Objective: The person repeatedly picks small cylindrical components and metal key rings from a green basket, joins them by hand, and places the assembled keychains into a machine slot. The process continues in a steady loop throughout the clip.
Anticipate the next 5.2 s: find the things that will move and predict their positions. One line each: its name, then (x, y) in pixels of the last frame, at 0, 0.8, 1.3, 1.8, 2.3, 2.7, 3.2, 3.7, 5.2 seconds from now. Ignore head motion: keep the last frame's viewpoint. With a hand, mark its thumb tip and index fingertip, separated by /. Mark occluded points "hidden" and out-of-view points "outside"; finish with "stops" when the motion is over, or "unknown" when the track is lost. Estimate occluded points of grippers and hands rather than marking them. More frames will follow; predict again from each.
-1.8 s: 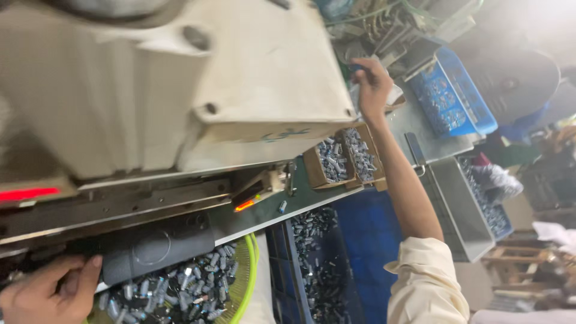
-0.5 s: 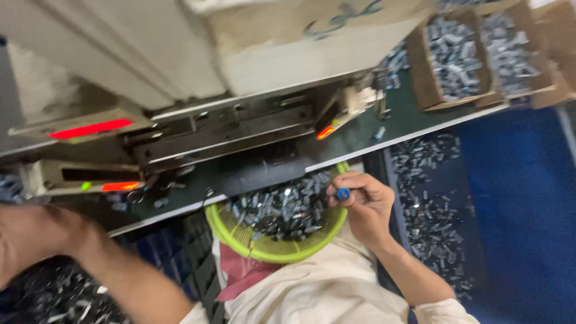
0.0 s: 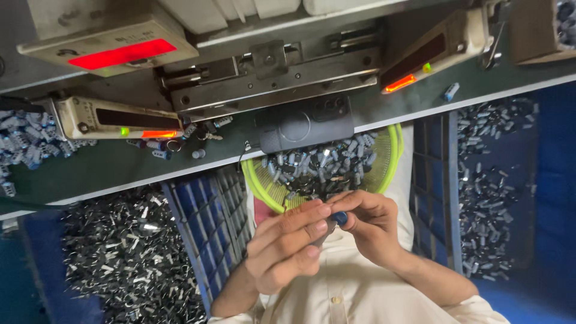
grey cylinder with dark blue cap: (339, 218) (335, 228) (335, 225) (320, 178) (279, 105) hidden hidden hidden hidden
left hand: (324, 259)/(309, 246) (320, 253)/(311, 252) (314, 259)/(300, 255) (191, 217)/(176, 223) (83, 179)/(93, 177) outside (112, 143)/outside (253, 202)/(245, 201) (214, 306)/(229, 296)
right hand: (343, 218)/(334, 210) (341, 226)/(334, 219) (342, 221)/(334, 215) (327, 179)/(323, 171) (313, 98)/(295, 89) (443, 137)/(444, 133) (324, 186)/(323, 183) (309, 174)/(296, 164) (336, 184)/(344, 176)

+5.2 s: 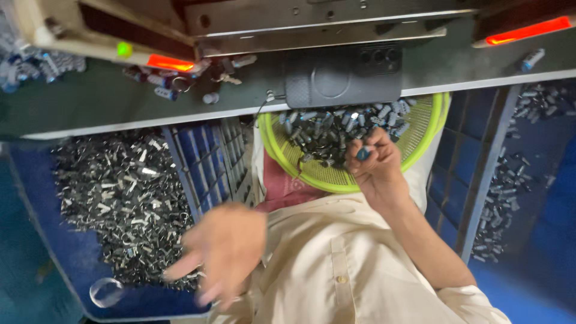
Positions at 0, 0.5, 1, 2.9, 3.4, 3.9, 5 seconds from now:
grey cylinder with blue cap: hidden hidden hidden hidden (330, 172) (351, 154) hidden
metal ring clip: hidden hidden hidden hidden (313, 174) (129, 282) hidden
left hand: (226, 275)/(243, 267) (319, 134)/(324, 114) (320, 126)/(320, 122) (288, 192)/(296, 188) (324, 176)/(320, 166) (221, 287)/(229, 280) (354, 117)/(350, 118)
right hand: (361, 149)/(372, 141) (382, 7)/outside unknown

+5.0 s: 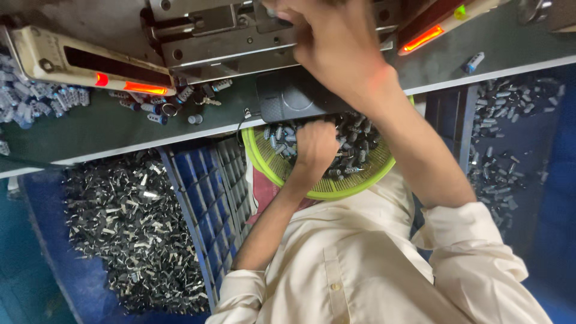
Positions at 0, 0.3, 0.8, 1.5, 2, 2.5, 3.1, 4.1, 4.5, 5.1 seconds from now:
grey cylinder with blue cap: hidden hidden hidden (337, 168) (341, 134) (286, 2) outside hidden hidden hidden
grey cylinder with blue cap: hidden hidden hidden hidden hidden hidden hidden (361, 123) (325, 2) (311, 10)
left hand: (335, 130)/(331, 131) (309, 165)/(312, 161) (318, 188)/(311, 169) (315, 183)/(321, 168) (288, 175)/(283, 168) (279, 184)/(295, 188) (277, 180)/(286, 181) (183, 239)/(176, 219) (315, 176)/(307, 158) (317, 162)/(316, 159)

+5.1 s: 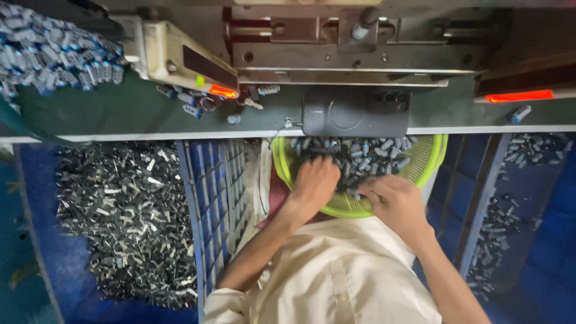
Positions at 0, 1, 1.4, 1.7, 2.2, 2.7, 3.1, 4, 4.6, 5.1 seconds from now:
grey cylinder with blue cap: hidden (349, 175) (359, 168) (386, 82) (363, 24) (360, 29) (360, 29) hidden hidden hidden
grey cylinder with blue cap: hidden hidden hidden hidden hidden (339, 179) (344, 177) (350, 28) (350, 28) hidden
grey cylinder with blue cap: hidden hidden hidden hidden hidden hidden hidden hidden (350, 189) (363, 165)
metal ring clip: hidden (338, 180) (307, 186) hidden hidden hidden hidden hidden hidden hidden
metal ring clip: hidden hidden hidden hidden hidden hidden hidden hidden (333, 186) (305, 186)
left hand: (330, 178)/(330, 174) (346, 183)/(343, 174) (332, 204)/(338, 194) (302, 203)/(316, 204) (305, 212)/(313, 213) (323, 187)/(323, 183) (277, 254)/(270, 236) (314, 157)/(318, 149) (342, 194)/(337, 183) (311, 188)/(309, 184)
right hand: (365, 189)/(360, 184) (361, 179)/(360, 169) (365, 168)/(369, 164) (386, 94)/(406, 86) (388, 71)/(373, 58) (342, 183)/(347, 175) (345, 174)/(352, 169) (384, 112)/(373, 106) (355, 190)/(368, 185) (367, 166)/(381, 156)

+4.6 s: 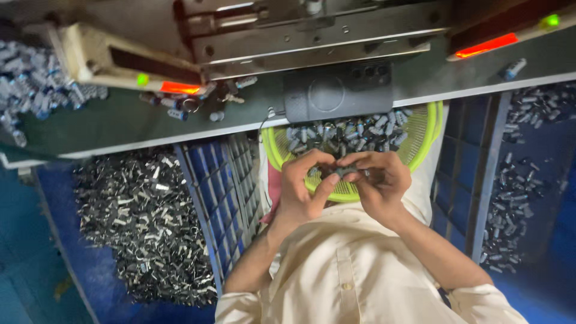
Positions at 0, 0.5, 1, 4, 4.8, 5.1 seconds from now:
grey cylinder with blue cap: (346, 171) (353, 144) hidden hidden hidden hidden
metal ring clip: (326, 170) (295, 174) hidden hidden hidden hidden
left hand: (335, 177)/(330, 166) (301, 175)/(299, 170) (295, 195)/(309, 196) unknown
right hand: (352, 172)/(364, 164) (357, 145)/(371, 132) (346, 8)/(330, 6) (312, 158)/(302, 136) (348, 160)/(345, 151) (345, 173)/(351, 167)

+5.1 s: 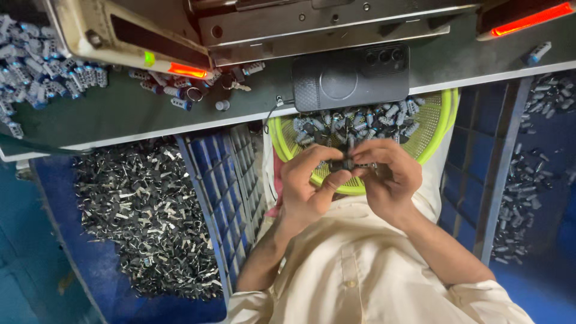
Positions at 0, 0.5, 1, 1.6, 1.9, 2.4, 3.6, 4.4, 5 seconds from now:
grey cylinder with blue cap: (353, 164) (355, 166) (350, 117) (340, 26) outside outside hidden hidden hidden
grey cylinder with blue cap: hidden hidden hidden hidden hidden (352, 156) outside outside hidden
grey cylinder with blue cap: hidden hidden hidden hidden hidden hidden hidden (374, 153) (356, 145)
metal ring clip: (337, 166) (328, 177) (308, 162) hidden hidden hidden hidden hidden hidden
left hand: (352, 172)/(341, 157) (342, 180)/(336, 173) (309, 163)/(314, 156) (313, 163)/(311, 162) (309, 164)/(308, 161) (335, 166)/(330, 159) (361, 112)/(361, 107) (362, 170)/(372, 160) (343, 160)/(344, 152)
right hand: (353, 164)/(361, 158) (350, 168)/(367, 155) outside unknown

